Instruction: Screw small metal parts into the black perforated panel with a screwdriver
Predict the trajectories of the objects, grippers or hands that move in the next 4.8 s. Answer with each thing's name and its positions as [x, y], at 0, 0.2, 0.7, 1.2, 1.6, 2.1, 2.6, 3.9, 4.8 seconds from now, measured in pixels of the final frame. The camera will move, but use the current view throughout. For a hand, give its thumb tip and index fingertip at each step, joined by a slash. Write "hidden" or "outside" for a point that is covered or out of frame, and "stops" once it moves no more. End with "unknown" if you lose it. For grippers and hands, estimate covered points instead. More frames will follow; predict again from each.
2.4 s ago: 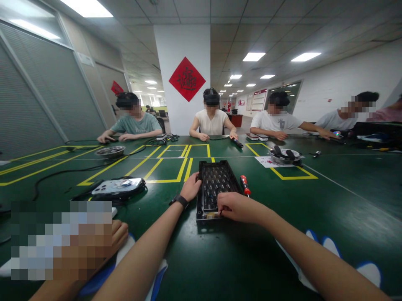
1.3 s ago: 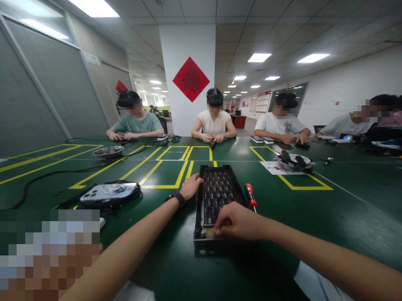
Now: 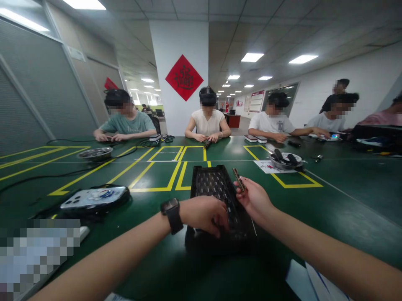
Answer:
small wooden brush: [239, 180] [232, 188] [238, 186] [209, 221] [208, 237] [210, 237] [209, 239] [211, 234] [209, 237]
left hand: [220, 238]/[229, 231] [224, 237]/[228, 234] [218, 207]/[219, 205] unknown
right hand: [240, 178]/[239, 179] [234, 185]/[234, 186] [241, 185]/[239, 183] [214, 225]/[210, 217] [212, 238]/[209, 236] [213, 238]/[210, 237] [213, 240]/[210, 237] [213, 236]/[212, 236] [212, 239]/[212, 238]

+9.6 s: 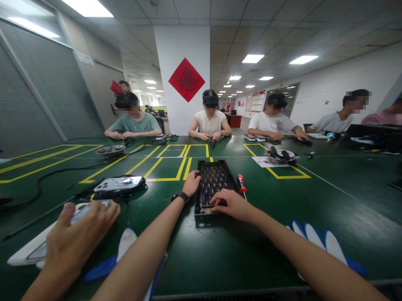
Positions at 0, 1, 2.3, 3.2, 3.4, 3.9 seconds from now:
right hand: [214, 210]/[212, 205] [215, 210]/[212, 205] [215, 210]/[213, 210] [217, 195]/[213, 197] [229, 173]/[223, 174] [222, 203]/[219, 201]

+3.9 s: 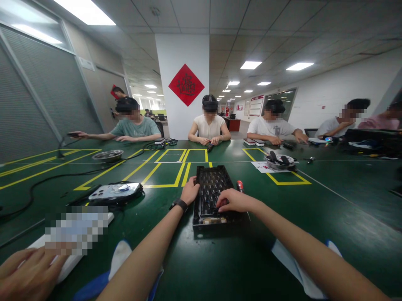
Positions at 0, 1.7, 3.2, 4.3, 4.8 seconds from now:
black perforated panel tray: [215, 192] [215, 189] [214, 186] [215, 184] [215, 188]
left hand: [197, 185]/[197, 177] [194, 175]/[203, 177] [198, 175]/[204, 176] [198, 175]/[205, 176] [199, 178]/[204, 182]
right hand: [221, 212]/[218, 209] [234, 185]/[232, 190] [238, 182]/[237, 183] [242, 179]/[238, 181] [241, 184]/[246, 185]

